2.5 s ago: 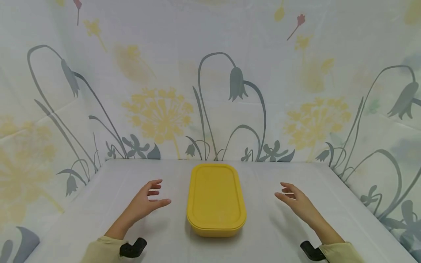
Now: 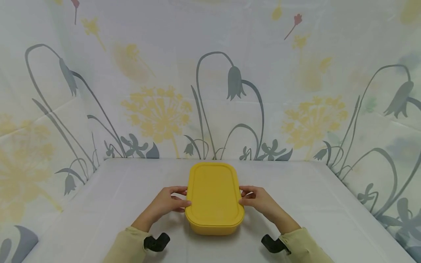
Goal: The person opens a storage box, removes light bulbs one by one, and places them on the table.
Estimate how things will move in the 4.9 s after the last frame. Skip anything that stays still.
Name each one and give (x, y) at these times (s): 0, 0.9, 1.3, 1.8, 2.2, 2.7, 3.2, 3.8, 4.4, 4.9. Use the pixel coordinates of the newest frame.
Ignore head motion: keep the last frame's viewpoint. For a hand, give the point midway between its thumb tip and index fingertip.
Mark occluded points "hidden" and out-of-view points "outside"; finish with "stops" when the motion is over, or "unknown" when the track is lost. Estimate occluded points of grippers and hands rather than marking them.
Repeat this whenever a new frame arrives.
yellow box lid: (214, 194) (209, 187) (202, 181) (188, 177) (174, 178) (154, 182) (140, 190) (133, 203) (134, 211) (134, 211)
left hand: (193, 194) (188, 188) (178, 182) (166, 177) (152, 179) (130, 182) (115, 191) (111, 203) (113, 212) (117, 208)
right hand: (240, 193) (236, 185) (229, 181) (217, 179) (204, 180) (183, 184) (168, 192) (162, 206) (161, 214) (154, 206)

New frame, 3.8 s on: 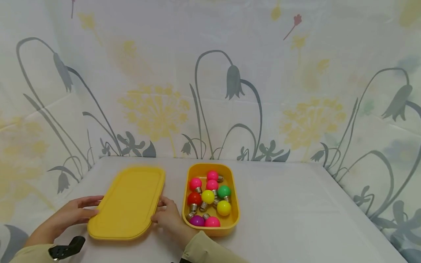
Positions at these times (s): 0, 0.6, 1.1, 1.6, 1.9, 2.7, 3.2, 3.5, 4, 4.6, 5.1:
yellow box lid: (128, 202) (129, 210) stops
left hand: (106, 202) (108, 211) (112, 208) (142, 193) (160, 191) (188, 194) stops
right hand: (158, 206) (156, 214) (149, 205) (160, 186) (170, 179) (191, 170) (197, 172) (198, 175) (198, 182) (197, 184) (198, 179)

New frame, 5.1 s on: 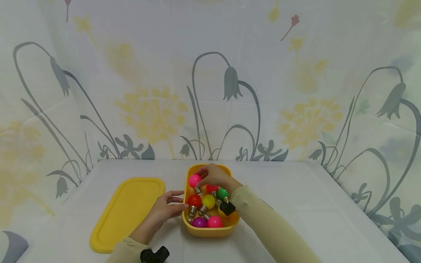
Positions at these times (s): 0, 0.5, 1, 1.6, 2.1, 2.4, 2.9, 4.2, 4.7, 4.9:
pink light bulb: (195, 183) (203, 181) (215, 181) (232, 182) (244, 182) (249, 180) (250, 179) (245, 181) stops
right hand: (197, 180) (205, 178) (218, 179) (234, 180) (247, 179) (252, 178) (254, 178) (256, 178) (255, 169) (252, 165)

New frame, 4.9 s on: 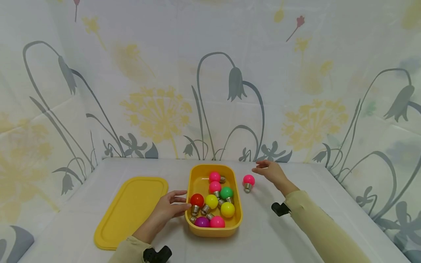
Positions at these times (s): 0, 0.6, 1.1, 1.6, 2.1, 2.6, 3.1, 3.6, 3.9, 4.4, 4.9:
pink light bulb: (215, 178) (215, 178) (215, 178) (215, 178) (215, 178) (209, 180) (200, 180) (198, 185) (198, 181) (198, 174) (205, 172)
right hand: (255, 166) (243, 162) (232, 160) (220, 161) (212, 166) (210, 172) (205, 180) (202, 185) (202, 183) (202, 176) (210, 173)

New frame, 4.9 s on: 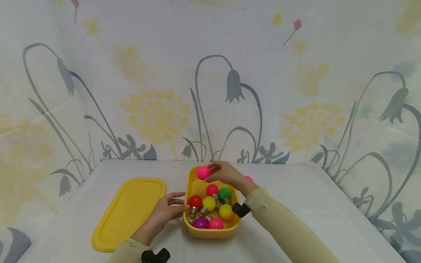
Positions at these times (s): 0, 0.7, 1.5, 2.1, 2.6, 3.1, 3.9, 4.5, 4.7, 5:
pink light bulb: (203, 173) (220, 176) (247, 182) (261, 185) stops
right hand: (208, 175) (224, 178) (251, 183) (264, 185) (265, 187) (264, 187) (266, 178) (255, 171) (251, 170) (245, 168)

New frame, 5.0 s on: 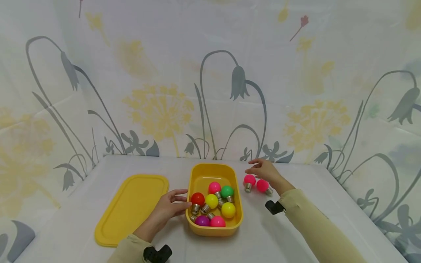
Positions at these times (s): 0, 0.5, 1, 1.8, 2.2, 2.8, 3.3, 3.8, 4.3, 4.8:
pink light bulb: (214, 189) (214, 189) (214, 189) (214, 189) (204, 190) (201, 188) (204, 179) (214, 179) (225, 185) (241, 195)
right hand: (248, 167) (238, 165) (226, 165) (213, 180) (207, 189) (203, 186) (206, 177) (217, 177) (227, 183) (242, 192)

